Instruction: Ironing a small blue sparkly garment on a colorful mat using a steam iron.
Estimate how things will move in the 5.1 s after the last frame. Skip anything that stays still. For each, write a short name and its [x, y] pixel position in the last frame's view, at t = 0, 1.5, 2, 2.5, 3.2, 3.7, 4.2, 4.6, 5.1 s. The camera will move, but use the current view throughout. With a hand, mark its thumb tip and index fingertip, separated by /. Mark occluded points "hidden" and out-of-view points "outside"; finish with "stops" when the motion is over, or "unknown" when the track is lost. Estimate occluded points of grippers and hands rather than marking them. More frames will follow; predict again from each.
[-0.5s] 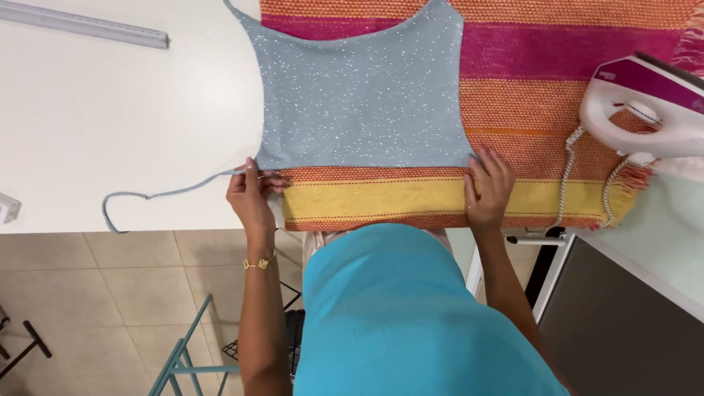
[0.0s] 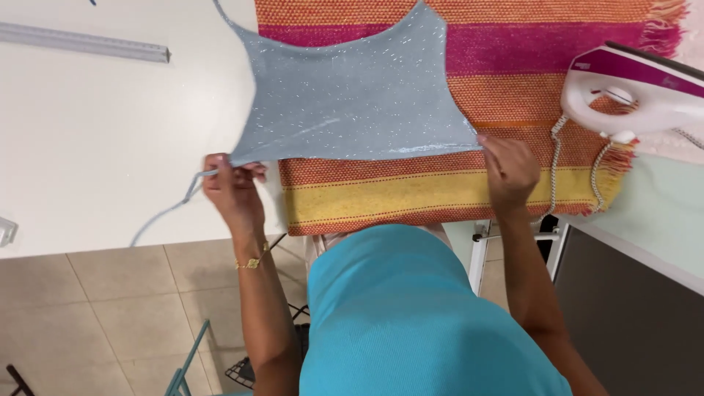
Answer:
blue sparkly garment with straps: [350, 99] [365, 108] [353, 110] [339, 91] [348, 116] [363, 97] [362, 103] stops
left hand: [214, 162]/[227, 165] outside outside [259, 148]/[279, 166] [211, 156]/[206, 152] [151, 110]/[139, 94] [191, 109]/[185, 103] [89, 113]/[80, 104] [185, 88]/[192, 71]
right hand: [479, 147]/[477, 143] [480, 134]/[490, 125] outside outside outside [265, 127]/[261, 105] [266, 126]/[259, 105] [265, 127]/[260, 104] [259, 120]/[251, 115]

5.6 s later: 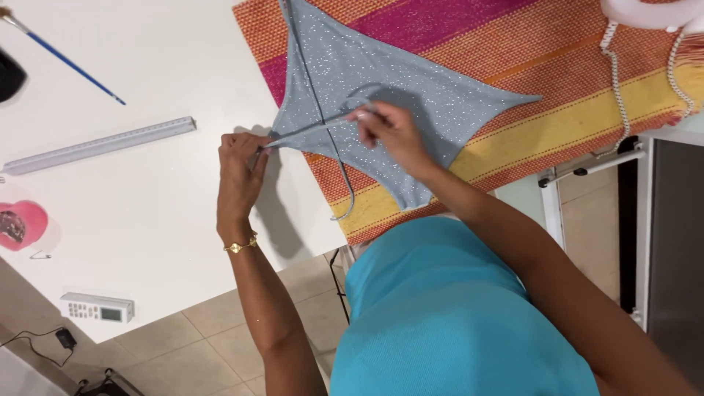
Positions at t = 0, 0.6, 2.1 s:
blue sparkly garment with straps: [380, 105] [369, 106] [362, 97]
left hand: [268, 151]/[275, 144] [269, 160]/[274, 144] [410, 148]/[416, 124]
right hand: [362, 114]/[353, 117] [476, 92]/[473, 86] [424, 110]/[425, 100]

